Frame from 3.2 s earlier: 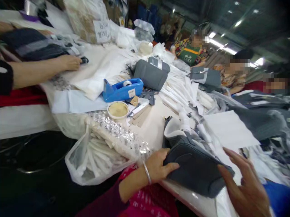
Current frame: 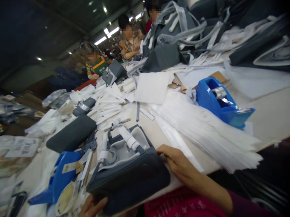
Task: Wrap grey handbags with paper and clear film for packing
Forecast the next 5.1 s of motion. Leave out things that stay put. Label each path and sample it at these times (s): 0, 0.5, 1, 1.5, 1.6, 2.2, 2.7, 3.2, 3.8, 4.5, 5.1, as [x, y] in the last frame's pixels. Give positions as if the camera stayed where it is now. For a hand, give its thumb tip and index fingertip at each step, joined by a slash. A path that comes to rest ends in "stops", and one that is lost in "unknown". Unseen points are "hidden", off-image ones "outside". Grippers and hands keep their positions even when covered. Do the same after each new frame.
grey handbag with wrapped handles: [128, 172] [123, 182] [124, 188] [117, 190] [120, 188] [124, 184] [126, 181] [131, 180] [133, 178] [129, 177] [127, 181]
left hand: [107, 193]/[109, 186] [102, 204]/[109, 188] [98, 212]/[85, 179] [88, 204]/[90, 183] [90, 203]/[92, 185] [98, 188]/[103, 184] [102, 181]/[103, 186] [118, 180]/[121, 166] [122, 172]/[123, 166] [105, 160]/[101, 157] [108, 172]/[108, 161]
right hand: [163, 156]/[155, 157] [143, 173]/[142, 146] [141, 171]/[144, 152] [137, 174]/[141, 158] [139, 173]/[143, 156] [137, 163]/[146, 157] [137, 159]/[149, 158] [137, 159]/[147, 154] [123, 138]/[128, 141] [121, 166]/[118, 169] [120, 166]/[114, 169]

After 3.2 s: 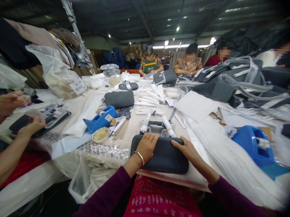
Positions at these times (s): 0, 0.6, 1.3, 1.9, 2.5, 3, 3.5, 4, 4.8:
narrow white paper strip: hidden hidden hidden hidden hidden [177, 102] [203, 134] [197, 137] [192, 138]
left hand: [153, 145]/[159, 137] [158, 141]/[158, 139] [146, 127]/[147, 123] [151, 135]/[156, 127] [162, 145]/[160, 138] [163, 144]/[162, 137] [163, 144]/[164, 137] stops
right hand: [173, 141]/[179, 143] [165, 122]/[166, 126] [157, 138]/[152, 139] [155, 137]/[151, 137] [164, 110]/[162, 108] [179, 105]/[178, 105] [234, 136]/[226, 134] [217, 139]/[210, 137] [210, 140]/[204, 138]

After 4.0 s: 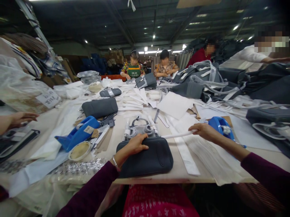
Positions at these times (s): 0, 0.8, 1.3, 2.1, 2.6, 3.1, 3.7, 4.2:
grey handbag with wrapped handles: [145, 154] [145, 154] [145, 154] [145, 154] [144, 155] [145, 151] [154, 151] [149, 152]
narrow white paper strip: [178, 135] [174, 137] [174, 135] [159, 137] hidden hidden hidden hidden
left hand: [147, 148]/[148, 141] [147, 148]/[149, 141] [148, 148]/[149, 141] [148, 148]/[151, 139] [148, 147]/[146, 143] [148, 139]/[142, 143] [143, 136]/[139, 142] [147, 139]/[141, 145]
right hand: [193, 133]/[188, 132] [189, 135]/[184, 134] [184, 130]/[179, 131] [162, 139]/[159, 141] [157, 142]/[160, 136] [178, 147]/[172, 142] [178, 168]/[171, 158] [165, 158]/[165, 156]

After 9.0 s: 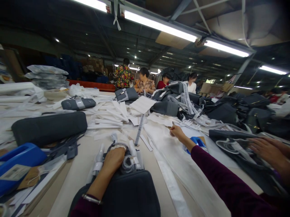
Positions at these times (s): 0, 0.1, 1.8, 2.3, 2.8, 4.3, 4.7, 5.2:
grey handbag with wrapped handles: [120, 192] [120, 195] [123, 194] [124, 190] [125, 200] [120, 209] [122, 209] [125, 207]
translucent wrapping film strip: [169, 131] [168, 133] hidden hidden hidden [116, 154] [111, 176] [113, 190]
left hand: [123, 151]/[123, 154] [123, 150]/[124, 153] [107, 147]/[106, 150] [104, 151]/[105, 145] [112, 153]/[114, 145] [110, 159]/[115, 154] [109, 159]/[116, 156] [112, 160]/[116, 161]

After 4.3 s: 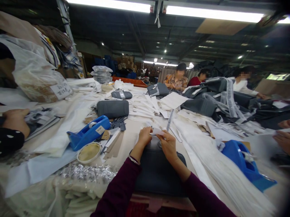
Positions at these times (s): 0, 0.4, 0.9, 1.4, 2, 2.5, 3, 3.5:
translucent wrapping film strip: [157, 132] [152, 146] [154, 155] [155, 158] [156, 157] [157, 166] [155, 164] [155, 163]
left hand: [150, 135]/[153, 133] [149, 136]/[153, 135] [151, 137]/[154, 139] [150, 136]/[154, 137] [151, 174]/[161, 167] [153, 182]/[160, 174] [151, 182]/[159, 177] [148, 189]/[155, 183]
right hand: [158, 135]/[155, 135] [158, 150]/[151, 152] [157, 161]/[153, 162] [157, 174]/[151, 171] [158, 196]/[153, 177] [154, 214]/[150, 215] [158, 182]/[156, 189] [157, 176]/[155, 179]

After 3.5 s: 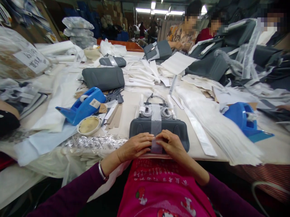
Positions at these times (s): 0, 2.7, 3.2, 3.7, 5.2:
grey handbag with wrapped handles: [158, 133] [165, 133] [159, 131] [161, 134] [161, 130]
translucent wrapping film strip: [156, 129] [156, 131] [157, 129] [155, 129] [157, 119]
left hand: [150, 150]/[156, 145] [152, 161]/[155, 150] [151, 164]/[156, 149] [151, 158]/[156, 149] [151, 154]/[158, 152]

